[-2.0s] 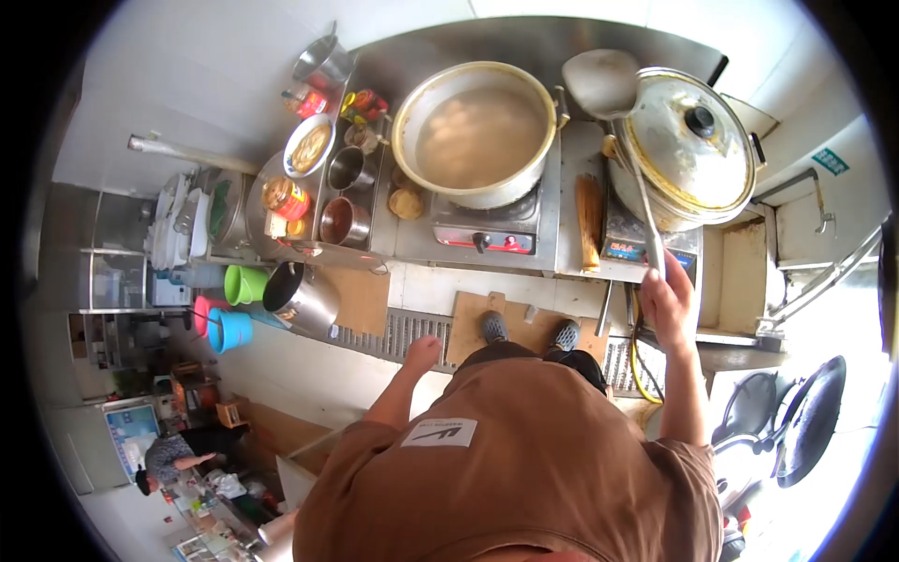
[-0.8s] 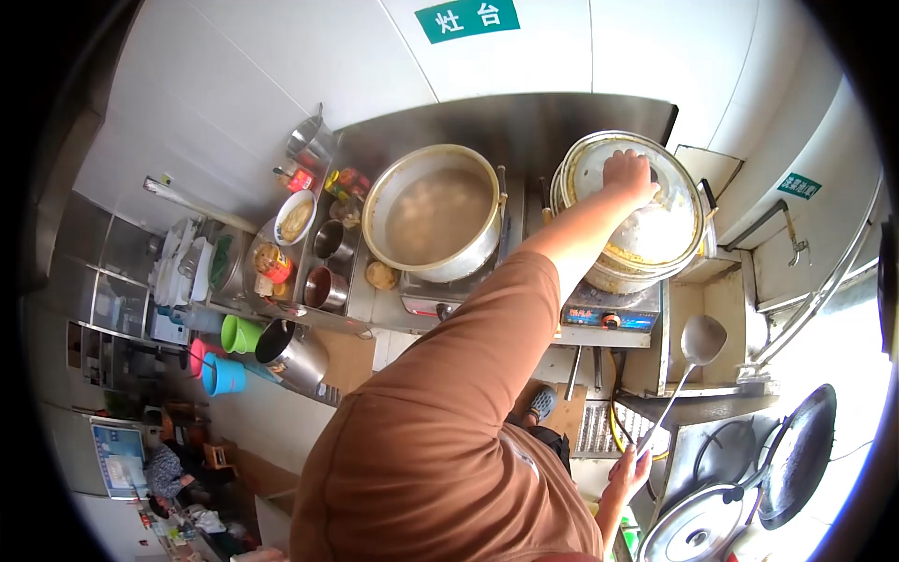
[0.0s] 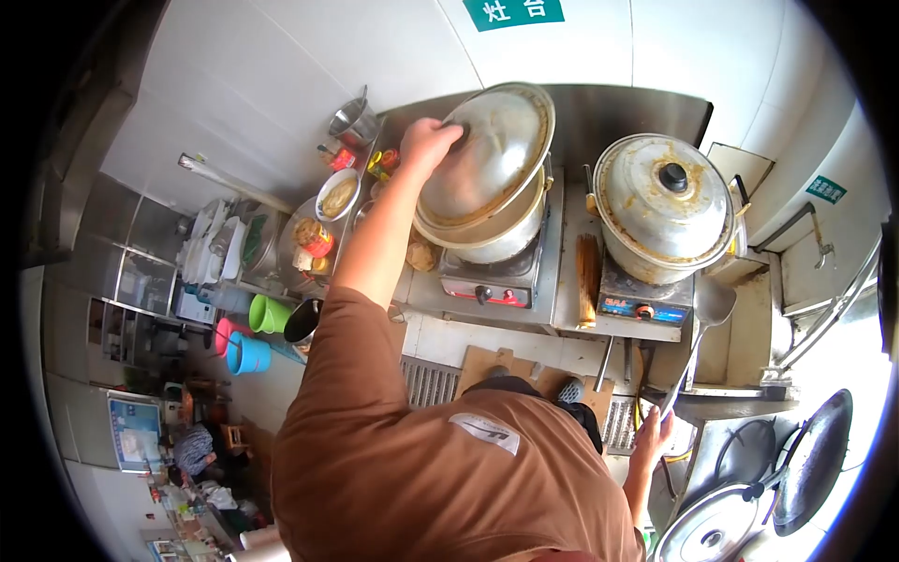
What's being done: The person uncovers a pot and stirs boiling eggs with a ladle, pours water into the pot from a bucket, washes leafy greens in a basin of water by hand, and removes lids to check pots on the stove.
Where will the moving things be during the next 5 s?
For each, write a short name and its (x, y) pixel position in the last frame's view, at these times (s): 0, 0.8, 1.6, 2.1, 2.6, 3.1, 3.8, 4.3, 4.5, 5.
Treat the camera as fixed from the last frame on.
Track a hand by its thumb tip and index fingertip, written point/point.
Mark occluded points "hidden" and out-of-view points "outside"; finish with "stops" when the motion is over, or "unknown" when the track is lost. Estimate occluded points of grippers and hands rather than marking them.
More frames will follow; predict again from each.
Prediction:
long metal spatula ladle: (695, 348) (746, 429) (720, 465) (716, 463) hidden hidden hidden hidden hidden hidden
wide metal lid with black knob: (485, 155) (487, 150) (622, 170) (672, 191) (657, 187) stops
left hand: (460, 128)/(452, 131) (472, 122)/(458, 120) (628, 138)/(610, 119) (686, 182)/(673, 166) (505, 354)/(507, 345) (379, 476)/(381, 478) (315, 467)/(320, 469) (275, 455)/(278, 454) (264, 447)/(268, 449) (222, 423)/(225, 425)
right hand: (658, 410)/(657, 410) (685, 460)/(681, 457) (683, 481)/(682, 480) (644, 479)/(647, 474) (652, 392)/(655, 384) (526, 352)/(529, 348) (381, 359)/(385, 360) (261, 342)/(265, 341) (264, 344)/(267, 344) (242, 339)/(243, 340)

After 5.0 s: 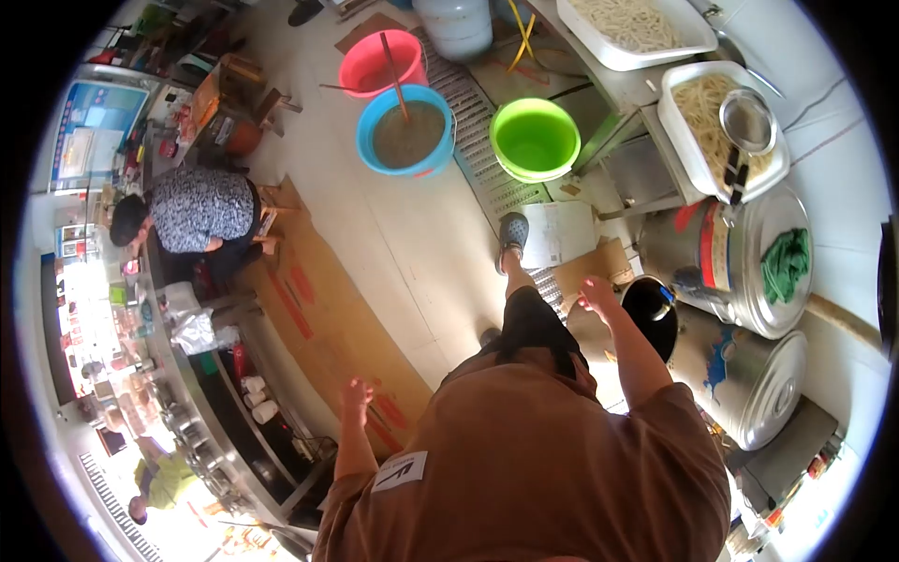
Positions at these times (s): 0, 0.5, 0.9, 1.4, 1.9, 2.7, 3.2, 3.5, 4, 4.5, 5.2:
green plastic bucket: (534, 140) (536, 143) (529, 141) (575, 295) (636, 541) outside outside outside (764, 559) outside outside
left hand: (361, 380)/(364, 380) (354, 359)/(351, 362) (357, 328)/(356, 332) (487, 329)/(511, 300) (610, 539)/(616, 537) outside outside outside/(778, 560) (785, 554)/(787, 550) outside outside
right hand: (581, 284)/(579, 288) (537, 175)/(536, 186) (534, 154)/(542, 162) (609, 344)/(597, 346) outside outside outside outside outside outside (696, 549)/(694, 547)

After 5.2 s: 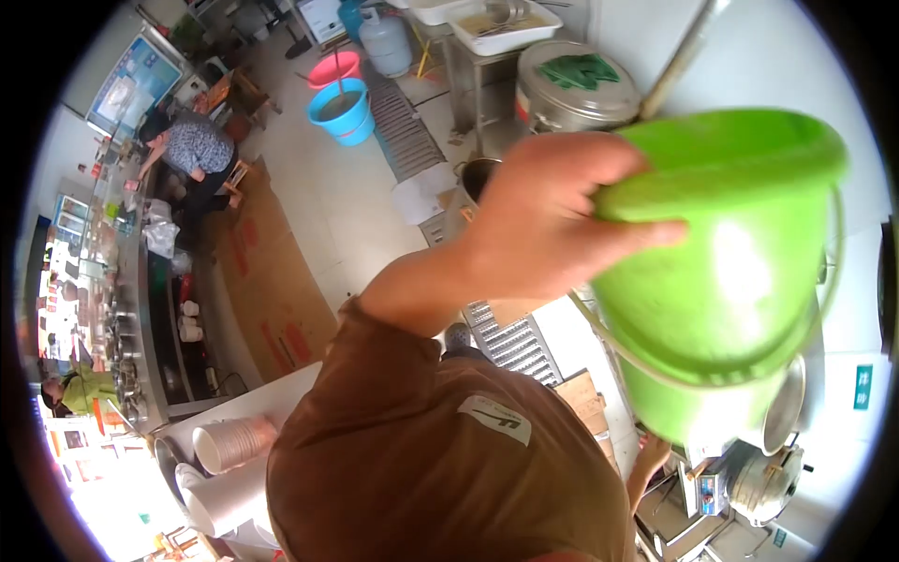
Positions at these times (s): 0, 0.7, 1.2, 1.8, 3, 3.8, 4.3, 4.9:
green plastic bucket: (714, 267) (306, 166) (358, 116) (411, 125) stops
left hand: (678, 249)/(660, 212) (305, 148)/(301, 140) (349, 110)/(349, 110) (401, 128)/(399, 130) (447, 206)/(453, 206) (622, 353)/(621, 352) (601, 412)/(598, 407) (649, 459)/(647, 453)
right hand: (659, 426)/(653, 425) (470, 187)/(470, 189) (460, 149)/(461, 153) (392, 186)/(393, 194) (411, 372)/(411, 374) (483, 491)/(481, 487) outside outside

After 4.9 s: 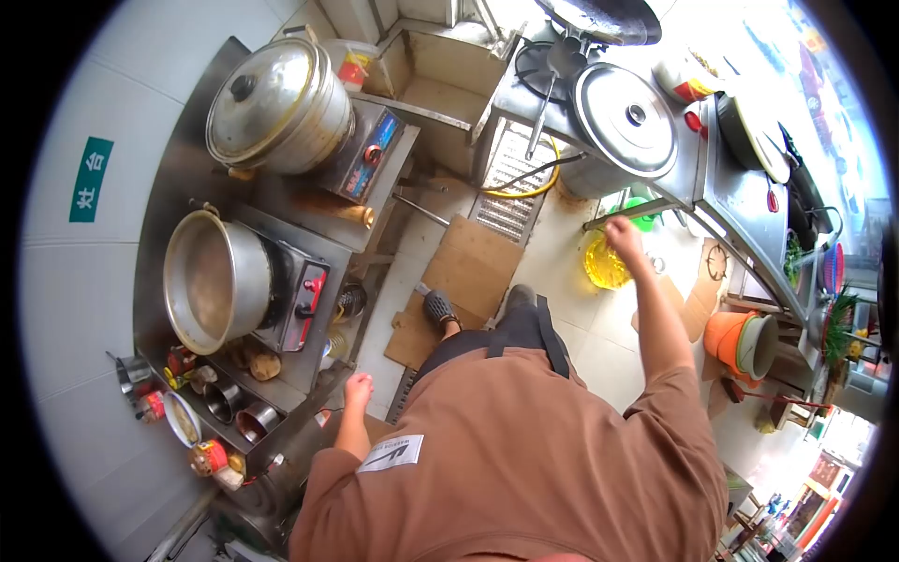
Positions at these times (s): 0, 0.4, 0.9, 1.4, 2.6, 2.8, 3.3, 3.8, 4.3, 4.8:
wide metal lid with black knob: (260, 98) (260, 98) (260, 98) (260, 98) (198, 146) (179, 232) (204, 283) (206, 272) stops
domed stained metal lid with black knob: hidden hidden hidden hidden hidden (199, 165) (199, 165) (253, 116) (258, 94) (249, 62)
left hand: (373, 378)/(372, 375) (413, 395)/(411, 394) (431, 396)/(431, 396) (378, 387)/(381, 387) (403, 399)/(404, 397) (409, 402)/(410, 399) (464, 421)/(466, 417) (386, 424)/(385, 420) (435, 410)/(438, 407) (418, 401)/(419, 397)
right hand: (605, 225)/(605, 225) (607, 123)/(605, 121) (573, 139)/(567, 135) (386, 125)/(384, 125) (161, 148)/(159, 132) (141, 251)/(133, 241) (171, 299)/(167, 285) (236, 97)/(243, 80) (235, 76)/(240, 63) (220, 50)/(230, 40)

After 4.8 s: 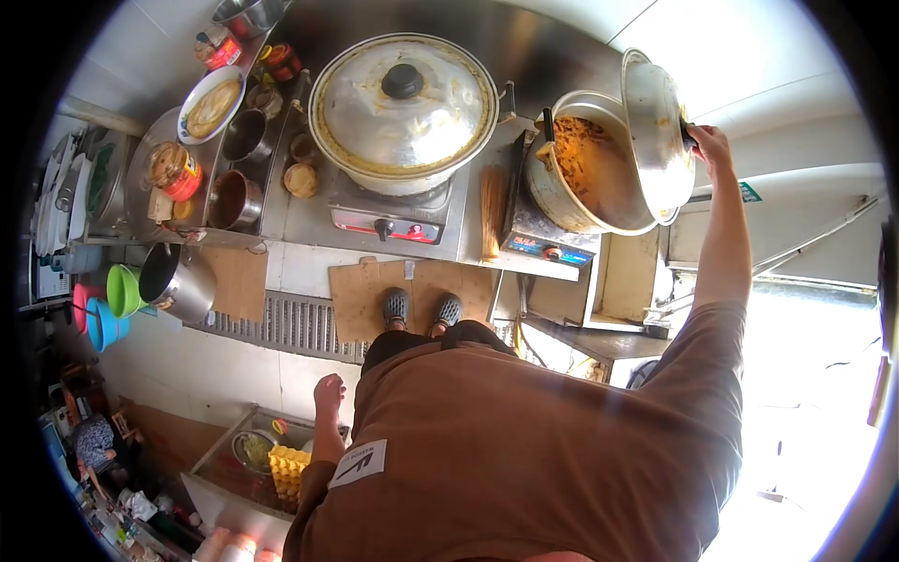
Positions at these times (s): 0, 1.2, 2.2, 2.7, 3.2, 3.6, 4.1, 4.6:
domed stained metal lid with black knob: (659, 136) (608, 158) (615, 152) stops
left hand: (338, 380)/(340, 377) (350, 393)/(348, 393) (375, 302)/(372, 307) (416, 446)/(412, 440) (491, 514)/(487, 510) outside/(522, 558) outside outside
right hand: (688, 123)/(692, 128) (631, 127)/(629, 111) (480, 493)/(481, 492) (446, 561)/(445, 559) outside outside outside outside

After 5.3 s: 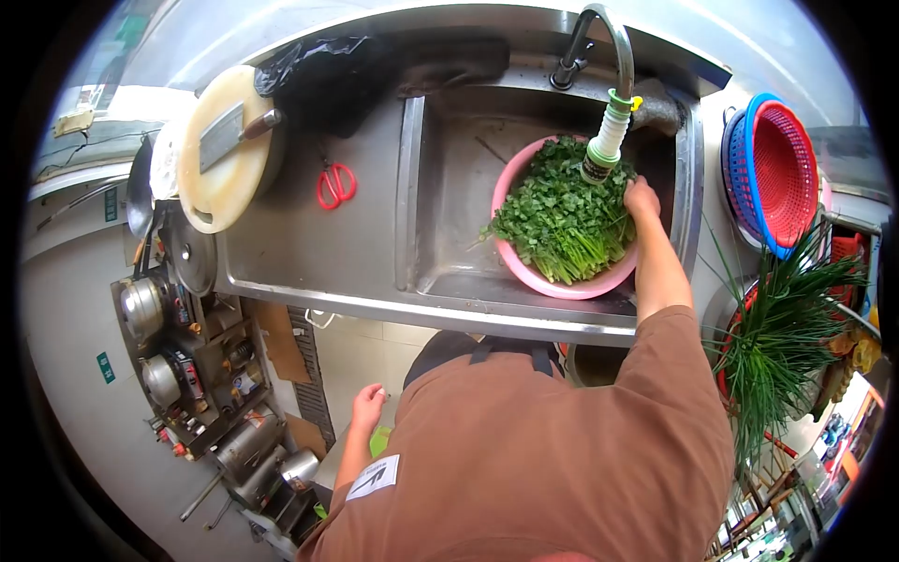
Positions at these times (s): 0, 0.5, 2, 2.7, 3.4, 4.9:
pink plastic basin: (569, 219) (531, 212) stops
bunch of leafy greens: (563, 212) (528, 204) stops
right hand: (630, 179)/(638, 182) (591, 210)/(624, 209) (501, 219)/(510, 196) (528, 229)/(534, 209) (613, 215)/(614, 210) (537, 229)/(556, 199)

